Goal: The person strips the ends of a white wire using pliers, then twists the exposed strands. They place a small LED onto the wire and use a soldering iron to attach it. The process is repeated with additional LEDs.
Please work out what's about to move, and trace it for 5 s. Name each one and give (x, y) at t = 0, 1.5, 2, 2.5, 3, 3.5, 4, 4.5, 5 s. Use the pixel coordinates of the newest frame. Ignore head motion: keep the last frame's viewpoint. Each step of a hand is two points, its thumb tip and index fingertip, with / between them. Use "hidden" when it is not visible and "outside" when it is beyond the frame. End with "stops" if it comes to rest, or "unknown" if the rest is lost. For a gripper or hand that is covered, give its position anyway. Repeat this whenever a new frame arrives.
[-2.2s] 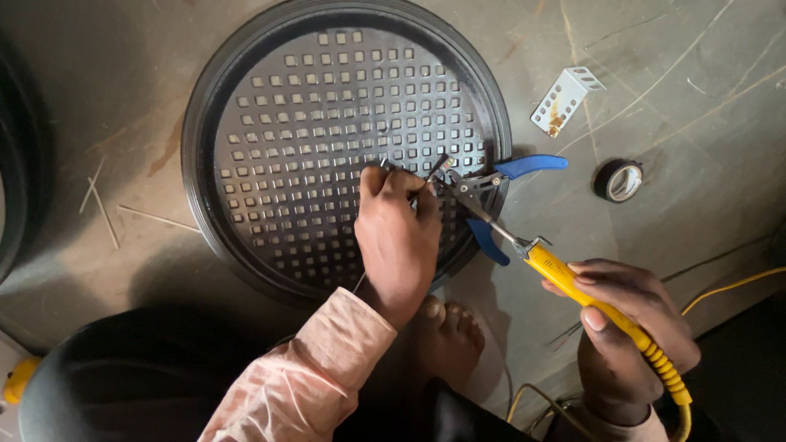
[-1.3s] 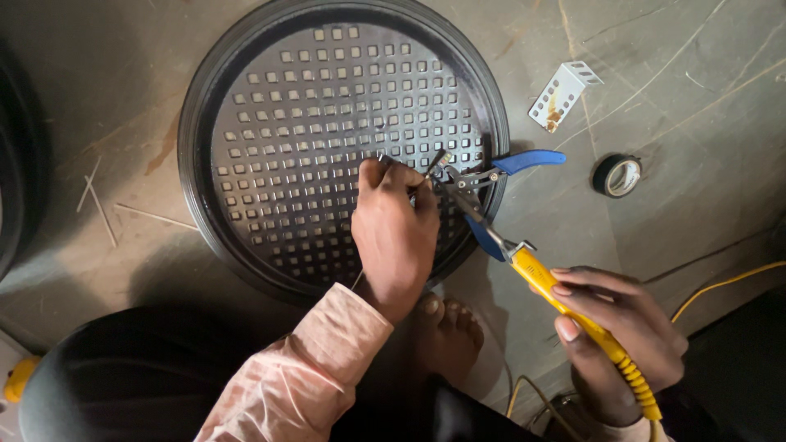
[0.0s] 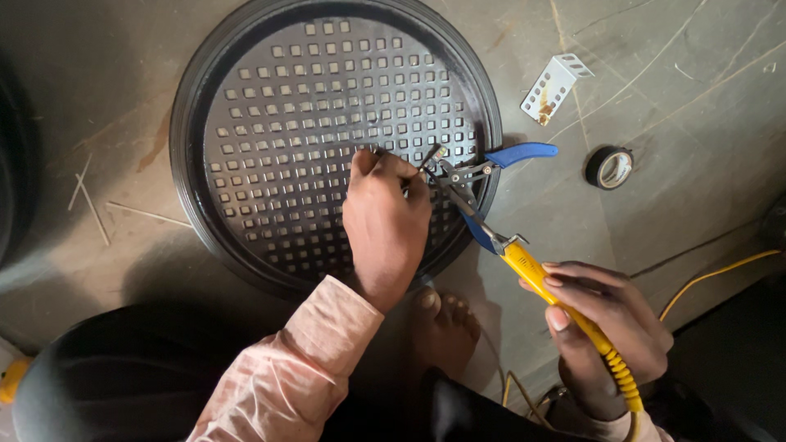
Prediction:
yellow soldering iron: (528, 268) (723, 183) (720, 134) (721, 139) (716, 142) (611, 263) (570, 258) (566, 261) (564, 264)
right hand: (556, 304)/(555, 277) (773, 239)/(759, 214) (769, 169)/(751, 154) (769, 175)/(748, 159) (775, 172)/(754, 158) (645, 307)/(640, 278) (600, 298)/(586, 272) (587, 301)/(577, 274) (584, 304)/(576, 276)

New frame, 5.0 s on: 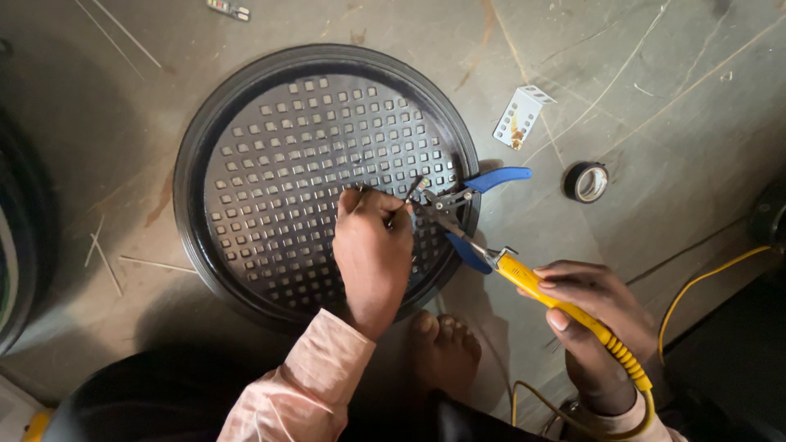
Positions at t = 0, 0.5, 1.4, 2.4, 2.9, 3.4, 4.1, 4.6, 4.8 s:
yellow soldering iron: (521, 274) (519, 274) (525, 278) (674, 232) (608, 201) stops
white wire with small LED: (407, 200) (407, 200) (412, 197) (411, 196) (411, 196) (410, 196) (417, 190) (461, 235) (458, 326)
left hand: (401, 208)/(395, 211) (403, 208)/(395, 211) (403, 209)/(396, 212) (400, 207)/(393, 209) (400, 206)/(393, 209) (398, 206)/(392, 207) (402, 203)/(390, 204) (401, 220)/(391, 201) (381, 245)/(367, 230)
right hand: (552, 309)/(545, 283) (549, 311)/(543, 287) (562, 317)/(550, 295) (649, 272)/(658, 260) (572, 275)/(583, 241) (549, 266)/(553, 248) (555, 259)/(558, 241) (437, 357)/(446, 335) (446, 375)/(448, 364)

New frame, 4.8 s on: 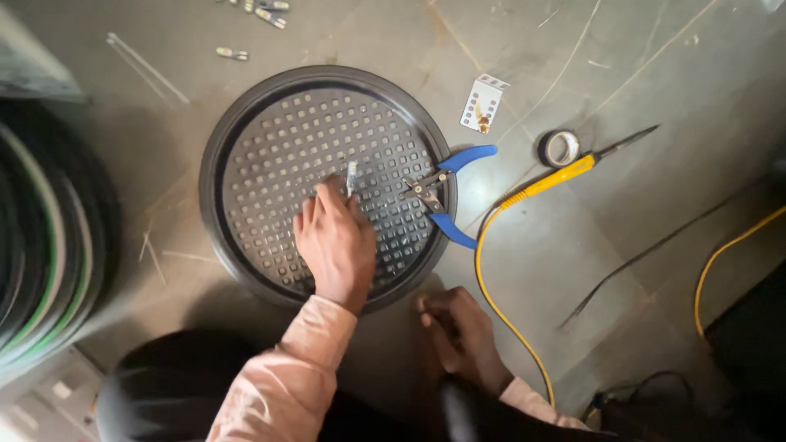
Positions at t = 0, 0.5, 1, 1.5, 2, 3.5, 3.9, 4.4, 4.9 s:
white wire with small LED: (350, 192) (358, 217) (311, 168) stops
left hand: (351, 197)/(335, 183) (373, 242)/(326, 230) (335, 439)/outside outside outside outside outside outside outside
right hand: (429, 314)/(427, 302) (469, 350)/(470, 345) (460, 350)/(456, 347) (489, 292)/(485, 290) (476, 290)/(473, 288) (489, 299)/(484, 296) (493, 292)/(486, 290) (478, 284)/(470, 284) (457, 297)/(453, 298)

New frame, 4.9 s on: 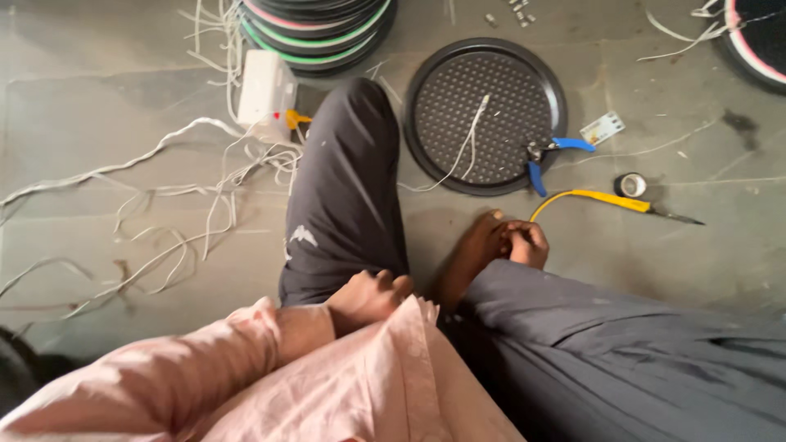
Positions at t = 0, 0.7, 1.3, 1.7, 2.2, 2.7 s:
left hand: (405, 305)/(402, 296) (349, 313)/(347, 309) (374, 215)/(371, 213) (468, 47)/(466, 48) (472, 8)/(470, 8) (452, 4)/(447, 1)
right hand: (514, 228)/(512, 225) (508, 228)/(506, 224) (514, 217)/(511, 212) (515, 203)/(514, 202) (514, 203)/(513, 200) (499, 224)/(497, 220)

